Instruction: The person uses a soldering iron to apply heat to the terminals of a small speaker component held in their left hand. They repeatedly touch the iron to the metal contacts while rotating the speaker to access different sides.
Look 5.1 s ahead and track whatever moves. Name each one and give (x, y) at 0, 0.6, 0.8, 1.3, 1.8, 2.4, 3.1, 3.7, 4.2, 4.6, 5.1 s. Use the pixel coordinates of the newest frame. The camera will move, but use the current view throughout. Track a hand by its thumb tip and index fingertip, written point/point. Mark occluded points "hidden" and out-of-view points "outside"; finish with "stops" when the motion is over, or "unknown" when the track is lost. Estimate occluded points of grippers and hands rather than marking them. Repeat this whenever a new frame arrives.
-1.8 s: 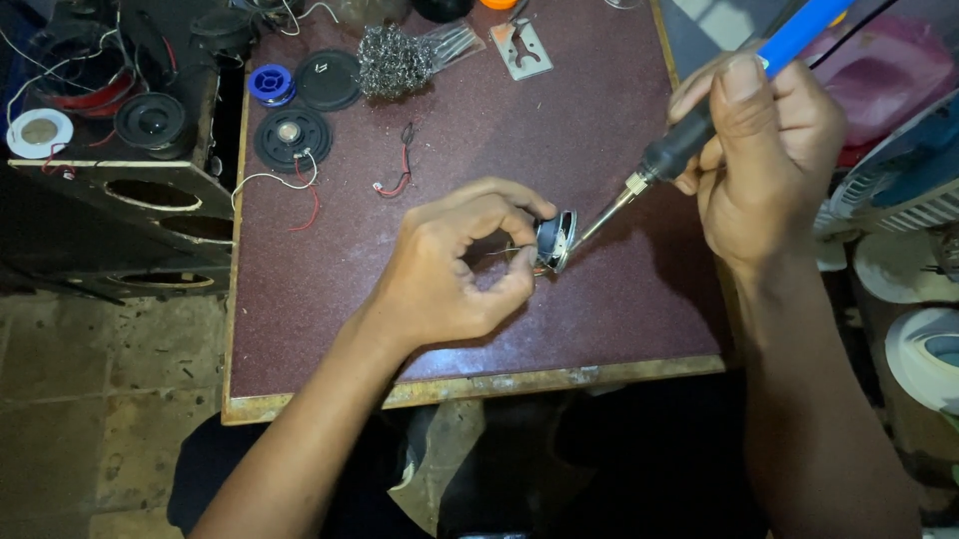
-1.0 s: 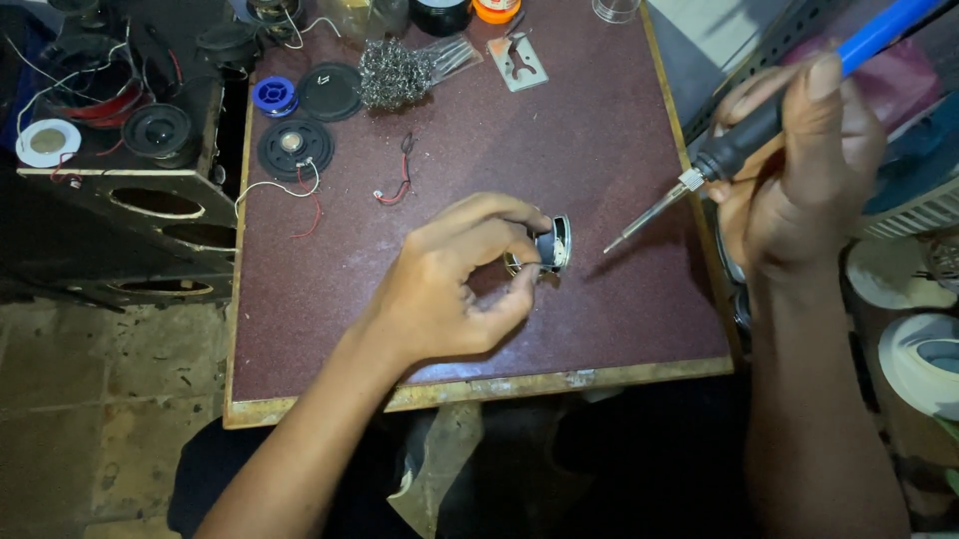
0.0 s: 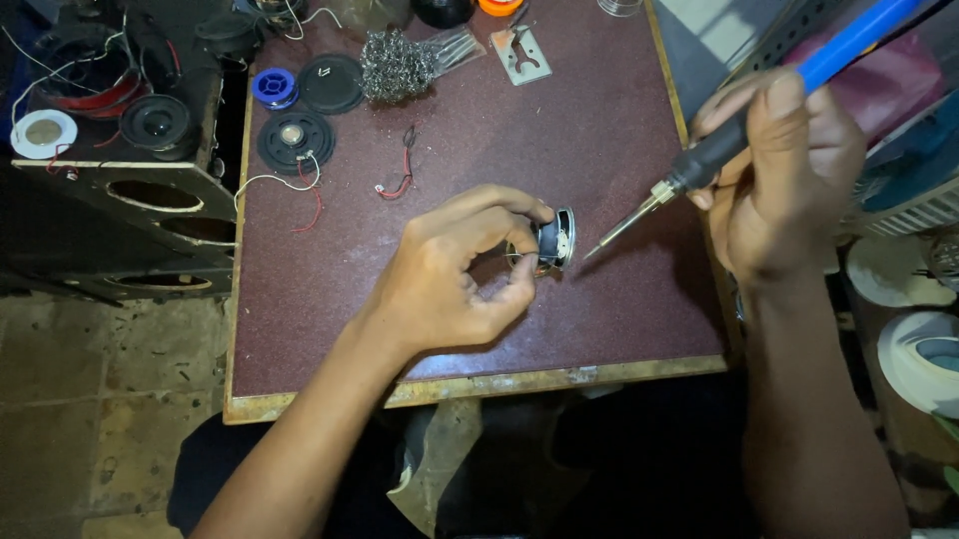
blue-handled soldering iron: (743, 130) (709, 140) (703, 141) (700, 139) (697, 139) (711, 134) (698, 135) (692, 136) (690, 137) (713, 130) (705, 132)
right hand: (781, 81)/(714, 127) (730, 99)/(690, 129) (725, 104)/(681, 129) (721, 101)/(683, 128) (718, 100)/(677, 124) (737, 98)/(689, 125) (720, 98)/(676, 126) (713, 98)/(671, 125) (711, 98)/(670, 128) (741, 88)/(693, 117) (730, 92)/(687, 119)

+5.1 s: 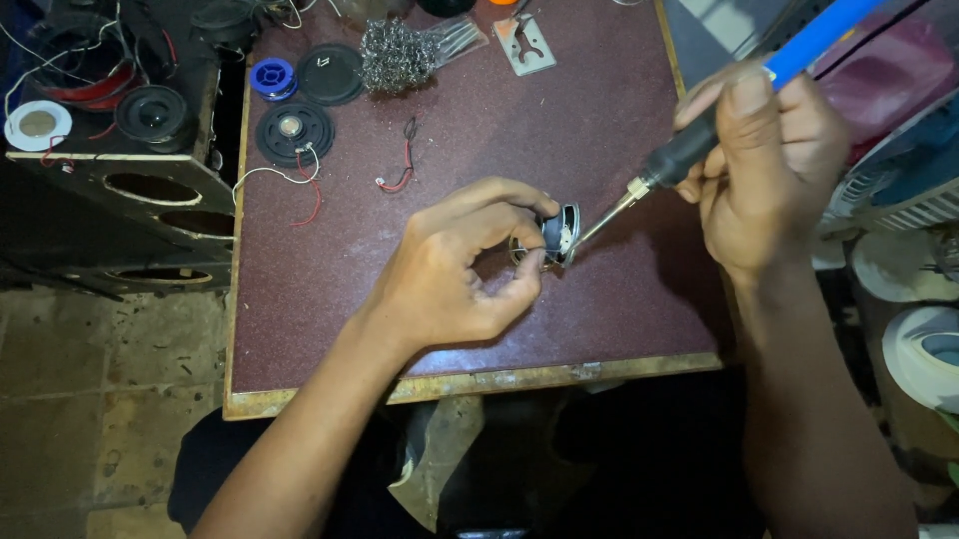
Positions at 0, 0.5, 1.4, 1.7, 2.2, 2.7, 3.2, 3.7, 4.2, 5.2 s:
blue-handled soldering iron: (715, 123) (699, 126) (708, 123) (713, 121) (710, 123) (693, 125) (688, 125) (720, 120) (721, 120) (797, 87)
right hand: (742, 81)/(695, 109) (719, 84)/(676, 116) (734, 77)/(686, 113) (740, 79)/(694, 108) (734, 80)/(688, 112) (714, 80)/(667, 114) (706, 81)/(664, 114) (749, 71)/(692, 111) (748, 75)/(693, 108) (852, 48)/(755, 91)

